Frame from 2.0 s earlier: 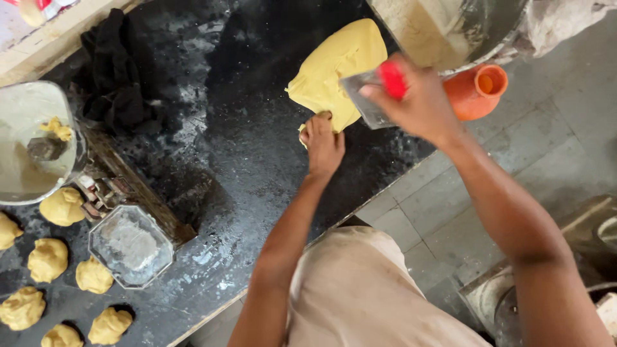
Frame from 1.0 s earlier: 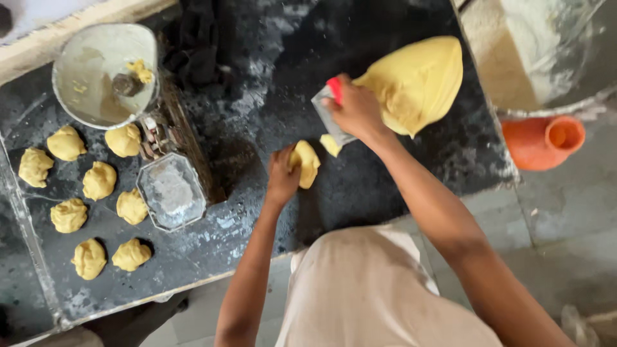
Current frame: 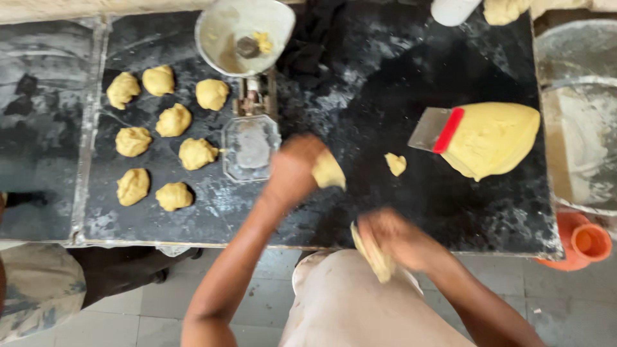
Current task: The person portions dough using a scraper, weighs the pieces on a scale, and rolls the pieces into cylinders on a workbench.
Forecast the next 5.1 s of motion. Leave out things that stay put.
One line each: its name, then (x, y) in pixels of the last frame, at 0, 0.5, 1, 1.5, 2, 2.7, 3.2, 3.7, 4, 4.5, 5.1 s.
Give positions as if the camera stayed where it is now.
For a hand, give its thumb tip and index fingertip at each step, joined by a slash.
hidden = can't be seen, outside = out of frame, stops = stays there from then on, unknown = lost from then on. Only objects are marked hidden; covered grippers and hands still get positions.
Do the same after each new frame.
metal dough scraper with red handle: (436, 130) (436, 130) (436, 130) (436, 130) (436, 130) (436, 130) (436, 130) (436, 130) (436, 130) (421, 125) (481, 73)
large yellow dough mass: (490, 138) (490, 138) (490, 138) (490, 138) (490, 138) (490, 138) (490, 138) (490, 138) (490, 138) (490, 138) (446, 136)
yellow dough portion: (327, 170) (225, 139) (225, 139) (225, 139) (225, 139) (225, 139) (235, 144) (203, 119) (204, 124) stops
small dough scrap: (373, 253) (350, 172) (304, 162) (271, 212) (334, 185) (329, 184) (325, 184) (326, 185) (360, 164) hidden hidden
left hand: (317, 160)/(317, 144) (154, 135)/(160, 122) (165, 144)/(143, 126) (271, 214)/(283, 210) (333, 185)/(338, 162) (226, 194)/(225, 181) (238, 164)/(234, 137) (185, 103)/(193, 105) (168, 111)/(157, 91) (365, 156)/(365, 137) (430, 129)/(417, 88)
right hand: (369, 243)/(372, 246) (352, 183)/(365, 162) (300, 173)/(304, 155) (282, 218)/(285, 215) (298, 220)/(328, 184) (312, 140)/(310, 135) (329, 182)/(330, 176) (329, 181)/(331, 174) (361, 168)/(361, 158) (418, 123)/(448, 105) (478, 86)/(489, 69)

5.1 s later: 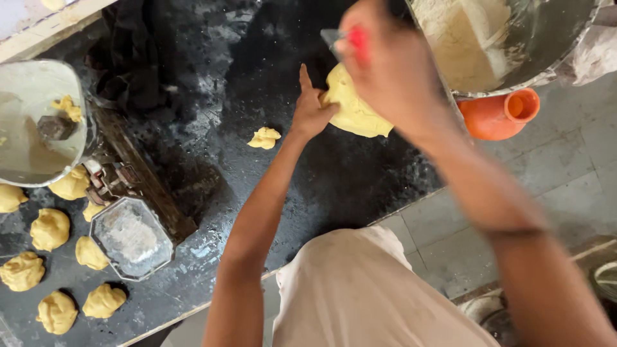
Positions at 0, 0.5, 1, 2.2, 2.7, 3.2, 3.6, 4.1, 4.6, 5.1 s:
metal dough scraper with red handle: (347, 42) (350, 88) (349, 126) (355, 118) stops
large yellow dough mass: (355, 104) (389, 85) stops
yellow dough portion: hidden (339, 141) (321, 139) (91, 259) (120, 235) (113, 224) stops
left hand: (332, 111)/(298, 73) (324, 161)/(305, 130) (322, 152)/(318, 125) (55, 295)/(41, 275) (111, 270)/(71, 255) (36, 328)/outside (116, 315)/(131, 298) (253, 178)/(235, 146) (240, 213)/(219, 188) (117, 319)/(128, 298)
right hand: (341, 72)/(343, 49) (341, 76)/(353, 66) (349, 103)/(355, 88) (224, 212)/(221, 202) (94, 272)/(94, 270) (281, 209)/(280, 188) (288, 211)/(287, 202) (262, 162)/(252, 152) (260, 255)/(248, 224) (119, 224)/(114, 206)

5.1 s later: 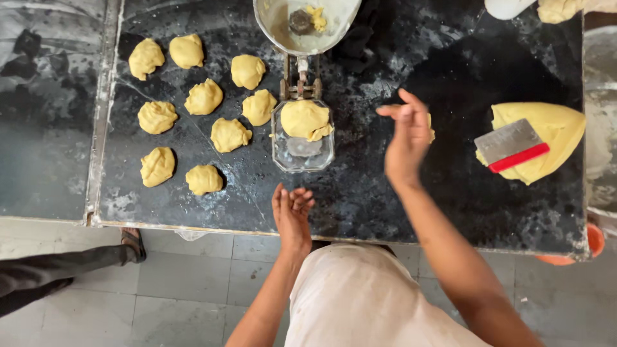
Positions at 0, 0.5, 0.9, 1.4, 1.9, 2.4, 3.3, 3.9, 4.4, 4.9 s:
metal dough scraper with red handle: (512, 146) (512, 146) (512, 146) (512, 146) (512, 146) (507, 144) (556, 198) (480, 122) (501, 142) (503, 134)
large yellow dough mass: (547, 135) (547, 135) (547, 135) (547, 135) (547, 135) (547, 135) (509, 159) (519, 156) stops
yellow dough portion: (305, 120) (305, 120) (305, 120) (265, 95) (235, 46) stops
yellow dough portion: hidden hidden hidden hidden hidden hidden hidden (439, 175) (403, 167) (414, 159)
small dough scrap: (430, 128) (430, 128) (430, 128) (430, 128) (419, 130) (436, 108) stops
left hand: (285, 194)/(287, 186) (269, 165)/(291, 165) (310, 158)/(267, 123) (257, 93)/(248, 74) (249, 28)/(221, 4) (477, 123)/(489, 102) (534, 155)/(513, 126) (465, 172)/(452, 147) (424, 179)/(412, 155) (442, 173)/(449, 146)
right hand: (400, 111)/(396, 97) (427, 149)/(432, 141) (423, 144)/(428, 138) (422, 149)/(426, 142) (418, 137)/(442, 117) (516, 144)/(551, 127) (613, 183)/(608, 179) (507, 116)/(519, 107) (531, 135)/(541, 131) (513, 125)/(539, 107)

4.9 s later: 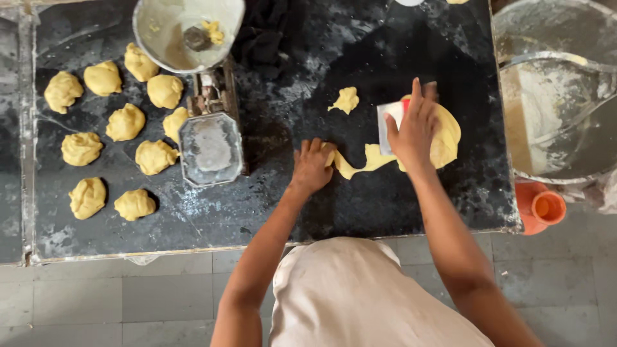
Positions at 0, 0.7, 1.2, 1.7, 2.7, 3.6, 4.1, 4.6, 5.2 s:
metal dough scraper with red handle: (394, 126) (384, 138) stops
yellow dough portion: (331, 156) (205, 138) (205, 138) (205, 138) (205, 138) (205, 138) (205, 138) (205, 138) (211, 138)
small dough scrap: hidden (282, 192) (278, 253) (323, 147) stops
left hand: (333, 170)/(336, 143) (194, 198)/(177, 171) (71, 159)/(83, 177) (230, 190)/(243, 174) (160, 204)/(172, 201) (222, 205)/(227, 196) (302, 179)/(305, 178) (295, 199)/(286, 173) (199, 147)/(193, 119)
right hand: (385, 118)/(405, 99) (236, 215)/(232, 202) (179, 255)/(177, 246) (245, 191)/(248, 164) (238, 127)/(230, 123) (255, 205)/(255, 187) (325, 192)/(323, 186) (355, 158)/(360, 132) (293, 161)/(291, 153)

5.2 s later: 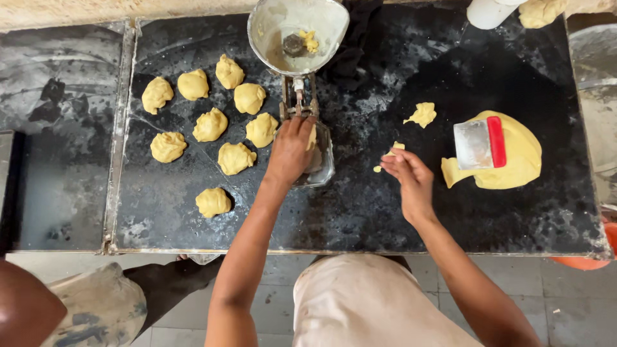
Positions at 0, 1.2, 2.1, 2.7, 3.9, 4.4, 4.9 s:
metal dough scraper with red handle: (480, 144) (487, 118) (521, 110) (471, 158) (517, 140) stops
large yellow dough mass: (509, 152) (509, 152) (481, 118) (494, 142) stops
yellow dough portion: (305, 138) (262, 199) stops
yellow dough portion: hidden hidden hidden (436, 179) (430, 170) (378, 158) (297, 131)
small dough scrap: hidden hidden hidden hidden hidden (464, 271) (414, 119)
left hand: (311, 143)/(312, 116) (433, 136)/(432, 113) (479, 143)/(459, 114) (435, 185)/(415, 159) (437, 181)/(428, 145) (363, 147)/(368, 127) (248, 113)/(232, 86)
right hand: (401, 157)/(394, 151) (473, 118)/(483, 97) (538, 111)/(544, 106) (492, 141)/(508, 128) (432, 159)/(433, 153) (457, 208)/(447, 215) (398, 170)/(404, 159)

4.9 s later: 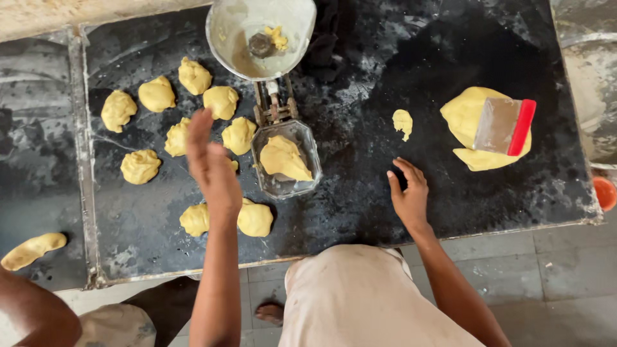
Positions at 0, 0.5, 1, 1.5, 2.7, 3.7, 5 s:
metal dough scraper with red handle: (504, 126) (504, 126) (504, 126) (504, 126) (504, 126) (504, 126) (478, 106)
yellow dough portion: (284, 159) (284, 159) (284, 159) (284, 159) (290, 164) (160, 214) (160, 214)
small dough scrap: (402, 122) (402, 122) (401, 111) (407, 149) stops
left hand: (230, 150)/(209, 120) (230, 158)/(233, 150) (387, 180)/(393, 149) (381, 193)/(391, 168) (308, 189)/(308, 158) (191, 203)/(150, 195) (455, 158)/(448, 147)
right hand: (391, 176)/(396, 164) (383, 175)/(389, 163) (404, 126)/(403, 127) (408, 191)/(435, 152) (366, 145)/(365, 131) (474, 151)/(483, 141) (495, 105)/(504, 94)

